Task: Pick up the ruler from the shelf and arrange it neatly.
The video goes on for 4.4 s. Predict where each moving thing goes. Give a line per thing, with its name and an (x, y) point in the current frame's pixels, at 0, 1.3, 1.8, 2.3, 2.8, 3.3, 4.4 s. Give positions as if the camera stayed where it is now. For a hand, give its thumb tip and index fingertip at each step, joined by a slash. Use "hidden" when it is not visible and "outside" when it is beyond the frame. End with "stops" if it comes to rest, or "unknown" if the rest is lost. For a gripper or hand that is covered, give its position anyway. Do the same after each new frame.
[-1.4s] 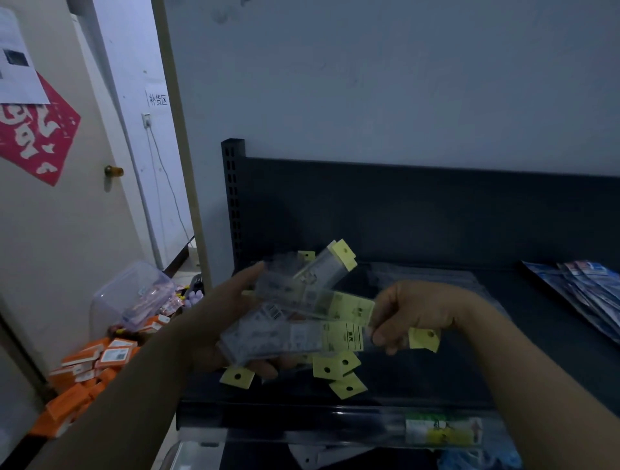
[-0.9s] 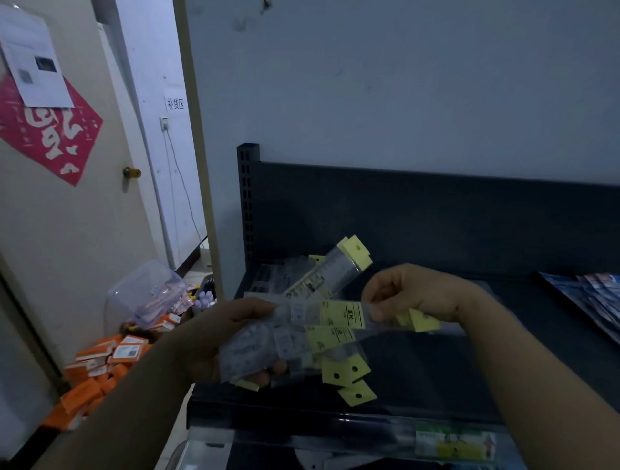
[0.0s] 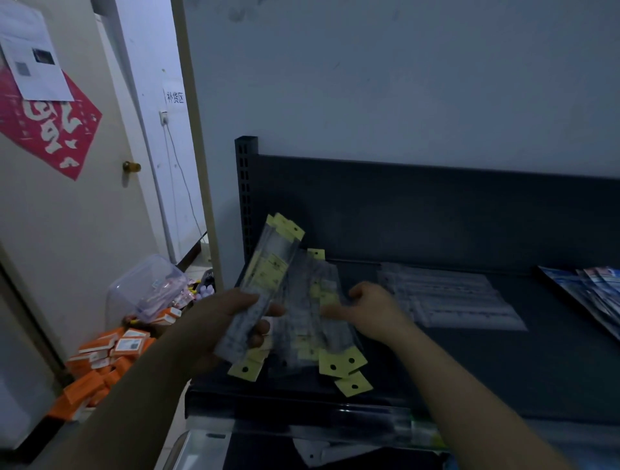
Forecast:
bunch of yellow-tagged packaged rulers: (260, 286) (267, 295) (256, 290) (227, 288) (276, 272) (265, 272) (272, 284)
left hand: (262, 296)/(275, 300) (267, 305)/(283, 315) (250, 298)/(267, 288) (240, 299)/(252, 304) (288, 284)/(293, 301) (267, 285)/(278, 288) (277, 302)/(283, 309)
right hand: (320, 310)/(344, 302) (345, 264)/(345, 261) (267, 334)/(254, 327) (297, 323)/(283, 316) (351, 288)/(349, 301) (352, 291)/(359, 286) (348, 300)/(343, 299)

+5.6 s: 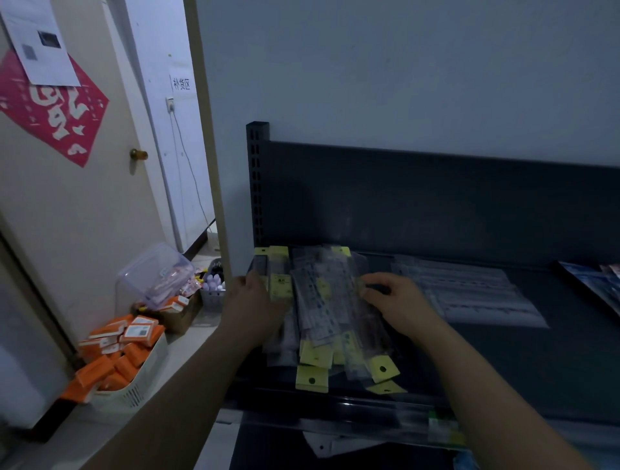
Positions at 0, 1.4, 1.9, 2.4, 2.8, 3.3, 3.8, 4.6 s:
bunch of yellow-tagged packaged rulers: (279, 300) (259, 278) (259, 278) (259, 278) (259, 278) hidden hidden hidden
bunch of clear packaged rulers: (318, 300) (295, 331) (316, 263) (301, 298) (264, 318) (282, 292) (277, 315) (285, 308)
clear packaged ruler: (363, 305) (365, 262) (372, 272) (311, 288) hidden hidden hidden hidden
left hand: (291, 296)/(268, 285) (320, 310)/(327, 312) (306, 261)/(316, 261) (309, 272)/(319, 286) (268, 297)/(271, 291) (304, 272)/(308, 281) (290, 286)/(301, 288) (304, 282)/(308, 286)
right hand: (362, 285)/(357, 280) (358, 246)/(355, 256) (365, 263)/(361, 272) (312, 278)/(307, 285) (297, 305)/(331, 309) (313, 291)/(311, 312) (339, 314)/(361, 314) (358, 302)/(353, 315)

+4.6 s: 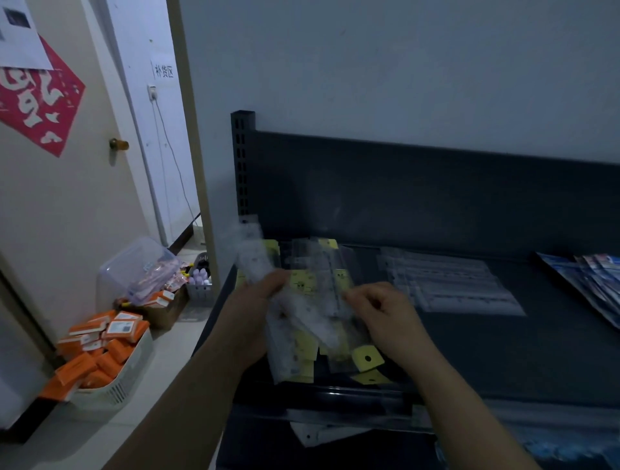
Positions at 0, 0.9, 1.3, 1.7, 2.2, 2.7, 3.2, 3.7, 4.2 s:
bunch of clear packaged rulers: (271, 300) (260, 310) (268, 306) (268, 290) (253, 287) (271, 281) (278, 284) stops
clear packaged ruler: hidden (330, 299) (308, 303) (315, 282) (314, 261) (326, 285) (349, 260) stops
left hand: (290, 274)/(295, 278) (285, 279)/(281, 286) (296, 284)/(288, 286) (288, 265)/(280, 267) (271, 259)/(264, 264) (296, 251)/(288, 256) (305, 269)/(300, 266) (306, 252)/(305, 261) (296, 268)/(287, 270)
right hand: (345, 294)/(340, 306) (343, 291)/(347, 304) (331, 296)/(336, 306) (338, 288)/(338, 295) (343, 279)/(342, 287) (320, 290)/(314, 286) (340, 274)/(339, 279) (347, 274)/(343, 278) (342, 282)/(330, 287)

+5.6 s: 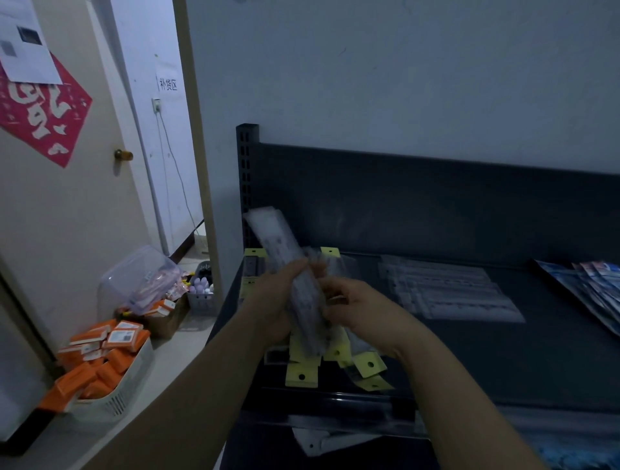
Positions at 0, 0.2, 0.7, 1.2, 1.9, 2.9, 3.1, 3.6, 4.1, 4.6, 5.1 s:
bunch of clear packaged rulers: (293, 276) (285, 271) (421, 296) (447, 311) (464, 334) (455, 332) (462, 331) (487, 337) stops
left hand: (306, 261)/(322, 271) (297, 251)/(299, 251) (387, 270)/(376, 252) (436, 294)/(416, 265) (476, 333)/(432, 308) (437, 296)/(408, 274) (445, 285)/(424, 274) (335, 317)/(309, 307) (273, 289)/(262, 280) (300, 306)/(269, 271) (299, 311)/(261, 275)
right hand: (316, 307)/(299, 290) (316, 291)/(309, 269) (469, 317)/(455, 301) (508, 317)/(478, 297) (542, 341)/(520, 304) (497, 300)/(496, 275) (502, 287)/(505, 259) (388, 302)/(381, 276) (377, 304)/(368, 297) (327, 317)/(338, 291) (339, 305)/(348, 289)

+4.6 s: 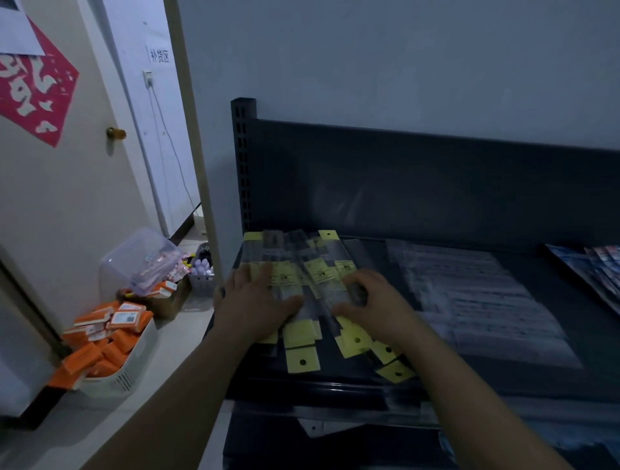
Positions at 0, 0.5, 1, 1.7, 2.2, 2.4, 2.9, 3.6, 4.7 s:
yellow-tagged packaged ruler: hidden hidden hidden hidden hidden hidden hidden (286, 271) (309, 276)
yellow-tagged packaged ruler: hidden hidden hidden hidden hidden hidden (294, 292) (310, 304) (285, 281)
left hand: (302, 293)/(269, 257) (300, 299)/(261, 261) (307, 302)/(265, 266) (296, 281)/(284, 266) (334, 258)/(294, 229) (337, 250)/(309, 247) (278, 232)/(278, 240) (298, 288)/(267, 287) (297, 278)/(309, 281)
right hand: (330, 305)/(340, 278) (342, 292)/(351, 276) (346, 291)/(345, 287) (365, 278)/(366, 273) (354, 286)/(368, 285) (368, 288)/(371, 283) (369, 288)/(370, 278) (324, 295)/(331, 299) (313, 252)/(317, 263)

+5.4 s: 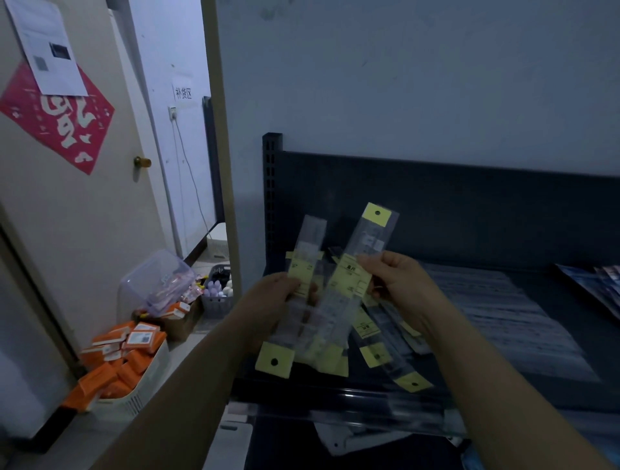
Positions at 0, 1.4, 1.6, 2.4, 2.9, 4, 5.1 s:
yellow-tagged packaged ruler: (347, 283) (342, 293) (301, 296) (282, 264) (262, 296) (279, 300) (278, 299)
yellow-tagged packaged ruler: (294, 296) (347, 298) (361, 276) (276, 250) (262, 300) (278, 305) (277, 302)
yellow-tagged packaged ruler: hidden hidden hidden (335, 331) (338, 312) (315, 325) (282, 303)
left hand: (304, 280)/(320, 294) (359, 285)/(357, 288) (319, 278)/(328, 284) (305, 244)/(312, 254) (292, 297)/(281, 302) (318, 296)/(317, 306) (295, 288)/(290, 286)
right hand: (356, 257)/(360, 271) (346, 259)/(349, 276) (377, 250)/(371, 259) (344, 280)/(341, 285) (322, 321)/(348, 308) (338, 273)/(337, 267) (304, 295)/(311, 285)

